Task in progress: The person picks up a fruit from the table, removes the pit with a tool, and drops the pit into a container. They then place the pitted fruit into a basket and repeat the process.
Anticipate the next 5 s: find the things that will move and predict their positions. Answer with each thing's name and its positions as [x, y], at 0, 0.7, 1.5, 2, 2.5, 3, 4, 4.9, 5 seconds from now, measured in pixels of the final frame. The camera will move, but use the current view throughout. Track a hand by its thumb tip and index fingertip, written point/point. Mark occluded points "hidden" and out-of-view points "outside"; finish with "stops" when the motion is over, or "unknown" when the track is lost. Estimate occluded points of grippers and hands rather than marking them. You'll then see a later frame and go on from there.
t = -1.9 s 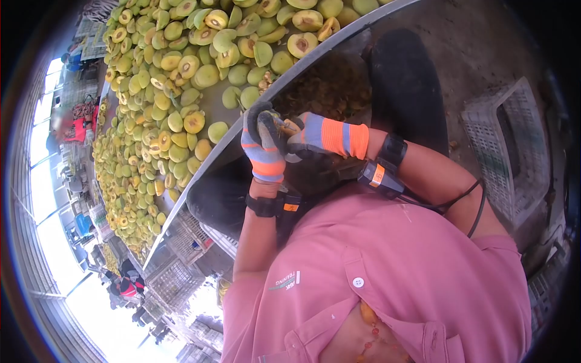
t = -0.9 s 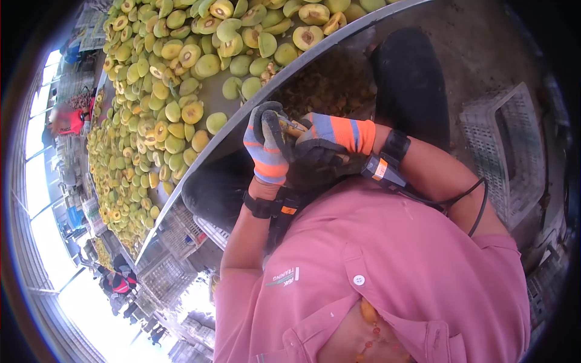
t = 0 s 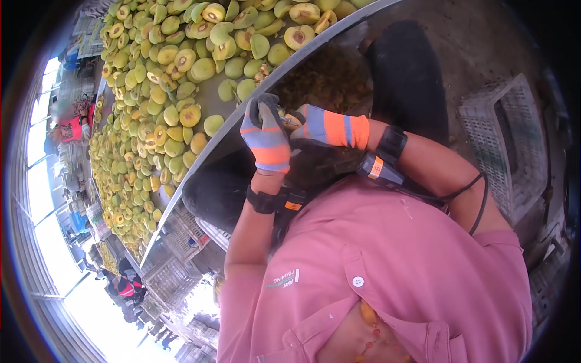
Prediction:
wooden-handled pitting tool: [292, 121] [300, 141] [292, 124] [291, 117] [279, 115] [285, 118] [286, 137] [282, 154] [289, 151]
green peach half: [280, 115] [293, 126] hidden hidden hidden hidden hidden hidden hidden
green peach half with pale flesh: [213, 125] [213, 125] [213, 125] [209, 118] [251, 119] [270, 117] [281, 125] [269, 138] [275, 144]
peach pit: hidden hidden hidden hidden [251, 118] [270, 118] hidden [264, 144] [274, 145]
left hand: [267, 103]/[275, 99] [286, 113]/[300, 113] [179, 210]/[168, 214] [213, 114]/[199, 109] [256, 115]/[245, 103] [252, 104]/[266, 98] [278, 123]/[267, 108] [248, 140]/[262, 132] [250, 135]/[268, 128]
right hand: [295, 142]/[294, 138] [308, 155]/[309, 165] [281, 138]/[288, 144] [282, 134]/[287, 138] [273, 134]/[279, 134] [279, 133]/[283, 134] [292, 157]/[292, 150] [309, 166]/[304, 160] [306, 168]/[301, 163]

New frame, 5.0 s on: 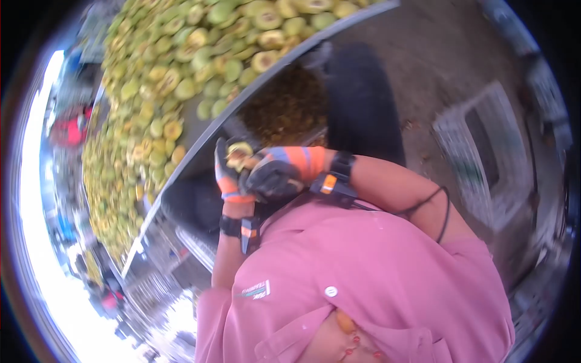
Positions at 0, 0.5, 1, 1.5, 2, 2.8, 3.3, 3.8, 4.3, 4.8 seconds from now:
wooden-handled pitting tool: [252, 162] [260, 133] [270, 136] [248, 135] [250, 131] [249, 115] [254, 122] [252, 138] [248, 137] [252, 140]
green peach half with pale flesh: [239, 155] [166, 234] hidden hidden hidden hidden hidden hidden hidden hidden
yellow peach half with red centre: [172, 130] [172, 130] [172, 130] [172, 130] [168, 118] [227, 136] [227, 141] [235, 137] [235, 134] [235, 127]
peach pit: [239, 156] [250, 120] [259, 130] [239, 129] [241, 124] hidden hidden hidden hidden hidden
left hand: [219, 146]/[234, 141] [174, 222]/[158, 217] [205, 241]/[205, 242] [152, 186]/[150, 186] [185, 128]/[168, 120] [237, 142]/[222, 127] [196, 133]/[214, 124] [212, 127]/[230, 125] [214, 124]/[225, 121] [229, 117]/[231, 119]
right hand: [266, 178]/[264, 174] [247, 130]/[253, 136] [265, 138]/[273, 140] [243, 143]/[253, 148] [244, 140]/[249, 146] [240, 129]/[240, 129] [245, 136]/[247, 136] [247, 151]/[250, 151] [245, 152]/[248, 152] [248, 156]/[255, 155]

